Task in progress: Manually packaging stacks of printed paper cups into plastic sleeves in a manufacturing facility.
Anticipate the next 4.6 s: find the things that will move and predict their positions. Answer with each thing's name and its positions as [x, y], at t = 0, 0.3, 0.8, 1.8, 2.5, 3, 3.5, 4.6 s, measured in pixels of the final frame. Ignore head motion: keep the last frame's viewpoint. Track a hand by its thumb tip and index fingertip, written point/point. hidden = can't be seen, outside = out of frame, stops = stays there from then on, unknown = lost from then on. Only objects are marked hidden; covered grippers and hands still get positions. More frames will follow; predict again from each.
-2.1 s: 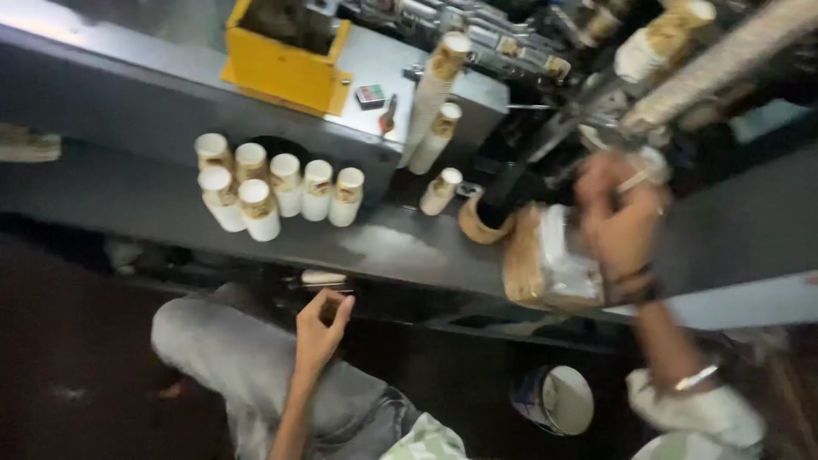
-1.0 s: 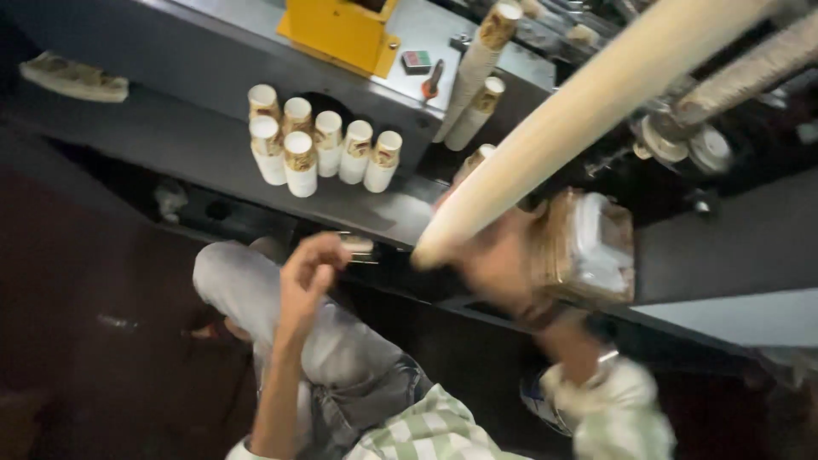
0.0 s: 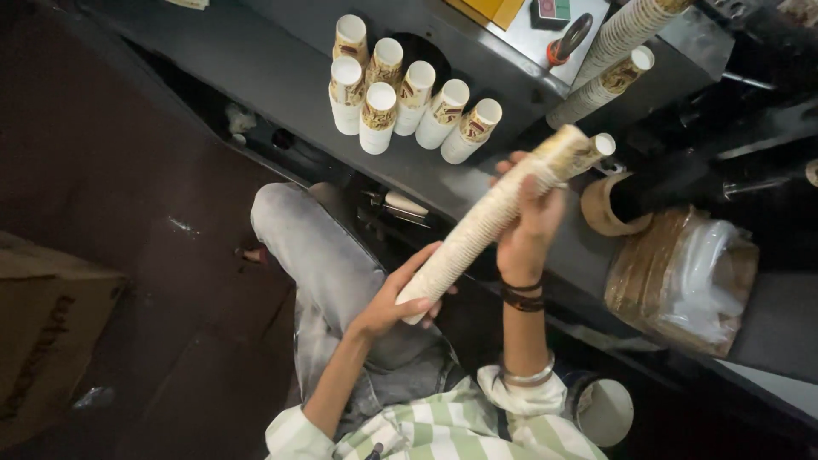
stack of printed paper cups: hidden hidden [528, 174] [526, 141] [493, 146] stops
stack of printed paper cups: [492, 220] [459, 242] [421, 280] [432, 269] [459, 243] [482, 224] [523, 165] [518, 169]
short stack of printed paper cups: hidden hidden hidden hidden hidden [421, 279] [436, 264] [676, 146]
left hand: [425, 306]/[437, 245] [420, 322]/[431, 248] [414, 300]/[432, 235] [425, 281]/[434, 228] [412, 270]/[439, 235] [426, 275]/[435, 246] [424, 274]/[437, 241] [413, 251]/[437, 243]
right hand: [537, 182]/[545, 156] [481, 218]/[471, 202] [488, 203]/[498, 179] [531, 139]/[575, 108] [485, 220]/[514, 182] [466, 241]/[481, 211] [498, 182]/[531, 164] [619, 150]/[666, 142]

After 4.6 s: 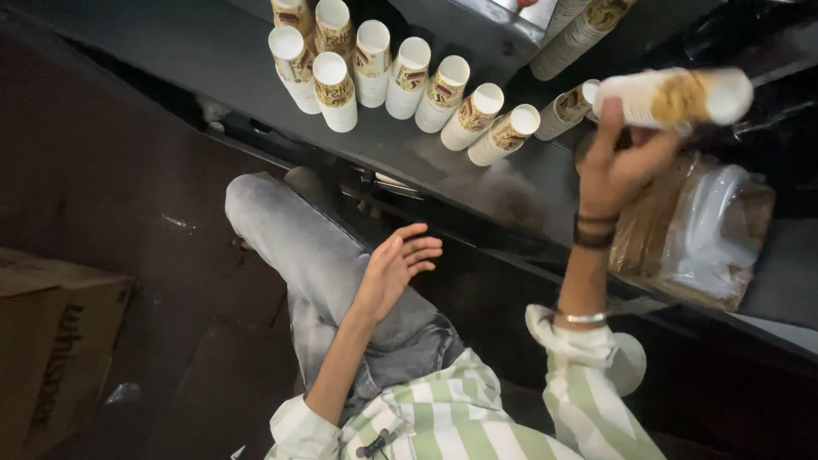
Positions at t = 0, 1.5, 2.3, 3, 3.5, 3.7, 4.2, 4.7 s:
stack of printed paper cups: [566, 110] [543, 141] [570, 131] [584, 126] [457, 235] [450, 224] stops
right hand: [608, 109]/[660, 94] [328, 139]/[372, 113] unknown

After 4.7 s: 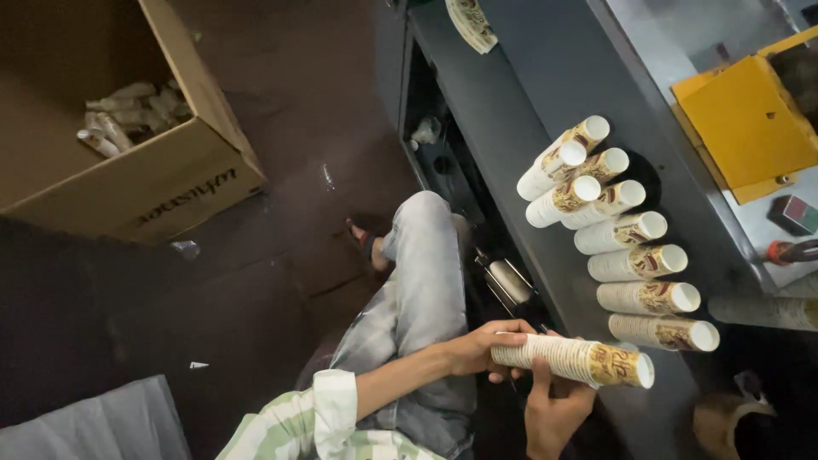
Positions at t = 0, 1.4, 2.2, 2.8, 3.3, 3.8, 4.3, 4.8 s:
stack of printed paper cups: [573, 359] [687, 418] [684, 387] [679, 382] stops
short stack of printed paper cups: hidden [521, 351] [528, 353] [530, 357] [543, 379] [689, 430] [743, 341] [743, 341]
left hand: [523, 335]/[536, 343] [520, 333]/[530, 341] [536, 339]/[543, 343] [534, 342]/[544, 346] [521, 334]/[559, 370] [530, 365]/[545, 368] [542, 353]/[553, 357] [543, 346]/[555, 349]
right hand: [540, 355]/[576, 340] [651, 409]/[714, 450] [688, 387]/[743, 395] [699, 427]/[751, 432] [534, 378]/[555, 364] [654, 430]/[700, 451] outside outside

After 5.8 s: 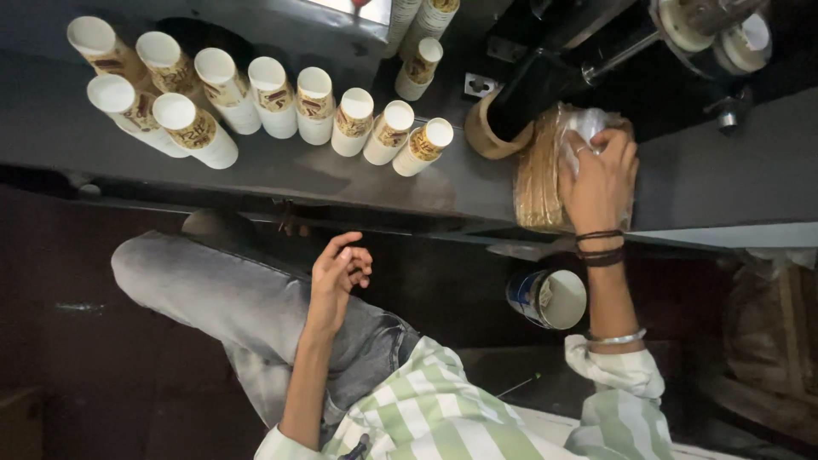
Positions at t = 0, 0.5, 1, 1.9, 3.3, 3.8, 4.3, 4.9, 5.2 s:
bunch of clear plastic sleeves: [585, 138] [591, 150] [374, 225] [212, 394] [244, 396] [201, 423] [247, 405] [331, 329] [350, 204]
clear plastic sleeve: hidden hidden hidden hidden hidden [236, 443] [213, 410] [335, 373] [383, 198]
left hand: [346, 250]/[357, 237] [346, 249]/[357, 237] [355, 276]/[353, 246] [239, 342]/[240, 323] [299, 351]/[303, 347] [272, 350]/[275, 330] [269, 339]/[281, 329] [355, 334]/[360, 329] [407, 188]/[420, 185]
right hand: [563, 160]/[575, 149] [585, 163]/[596, 170] [413, 223]/[418, 208] [295, 360]/[293, 358] [283, 321]/[263, 307] [276, 300]/[264, 297] [279, 307]/[270, 315] [368, 340]/[362, 333] [437, 144]/[435, 138]

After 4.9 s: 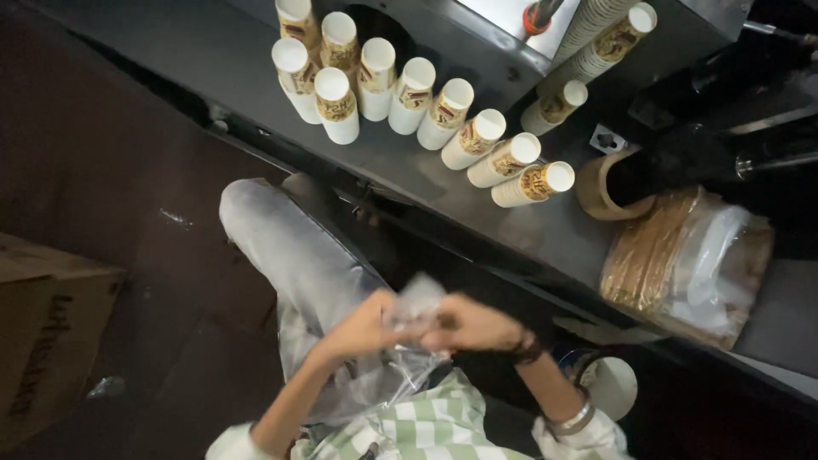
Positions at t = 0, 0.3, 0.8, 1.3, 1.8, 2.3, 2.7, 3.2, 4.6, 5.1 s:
stack of printed paper cups: [504, 160] [504, 160] [504, 160] [504, 160] [504, 160] [504, 160] [504, 160] [504, 160] [504, 160] [507, 179]
stack of printed paper cups: [532, 184] [553, 180] [441, 281] [309, 397] [271, 378] outside outside outside hidden hidden
bunch of clear plastic sleeves: [412, 313] [500, 215] [417, 235] [293, 330] [246, 340] [303, 322] [345, 295] [338, 295] [404, 327] [459, 226]
clear plastic sleeve: [415, 358] [581, 232] [427, 293] [252, 433] [242, 393] outside outside outside hidden hidden
clear plastic sleeve: hidden hidden hidden hidden hidden hidden hidden hidden [393, 369] [535, 138]
left hand: [416, 324]/[420, 321] [540, 216]/[547, 218] [433, 237]/[442, 243] [317, 345]/[332, 320] [241, 321]/[252, 308] [298, 320]/[262, 288] [346, 329]/[349, 305] [340, 307]/[348, 303] [405, 339]/[405, 339] [479, 198]/[486, 194]
right hand: [426, 335]/[421, 326] [586, 187]/[587, 180] [463, 242]/[466, 240] [346, 279]/[340, 300] [324, 333]/[317, 294] [327, 321]/[320, 303] [363, 287]/[375, 302] [354, 284]/[356, 282] [415, 344]/[403, 342] [519, 173]/[523, 160]

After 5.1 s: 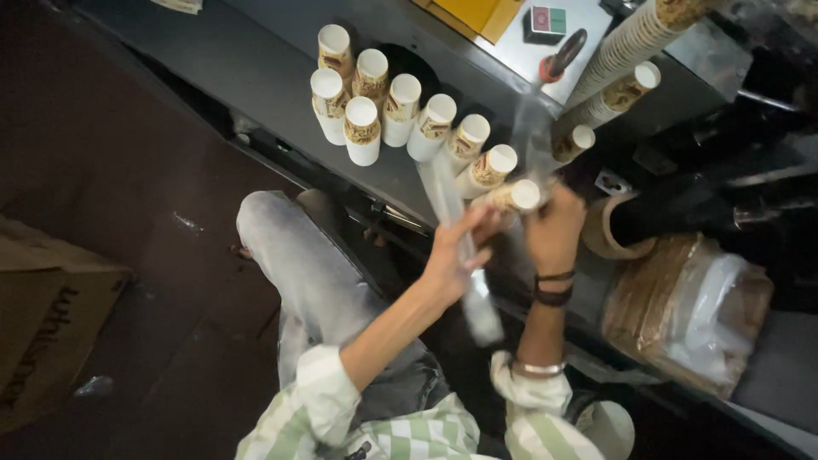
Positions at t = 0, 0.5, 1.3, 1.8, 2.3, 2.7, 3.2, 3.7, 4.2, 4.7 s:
stack of printed paper cups: [506, 201] [296, 402] [235, 425] hidden hidden hidden hidden hidden hidden hidden
bunch of clear plastic sleeves: [458, 243] [370, 260] [287, 380] [258, 316] [345, 303] [343, 300] [314, 299] [317, 304] [395, 328] [436, 189]
clear plastic sleeve: [532, 160] [256, 419] outside hidden hidden hidden hidden hidden hidden hidden
clear plastic sleeve: hidden hidden hidden hidden hidden hidden [356, 328] [338, 351] [382, 373] [489, 168]
left hand: [478, 217]/[486, 214] [387, 289]/[386, 294] [282, 331]/[289, 328] [278, 319]/[249, 302] [348, 348]/[347, 317] [338, 322]/[344, 321] [337, 310]/[336, 308] [340, 326]/[348, 319] [395, 345]/[394, 350] [469, 176]/[473, 176]
right hand: [518, 196]/[523, 184] [392, 324]/[369, 333] [346, 308]/[336, 300] [346, 293]/[335, 294] [357, 304]/[369, 326] [360, 303]/[362, 304] [363, 304]/[351, 306] [371, 289]/[365, 307] [390, 350]/[379, 345] [501, 155]/[508, 144]

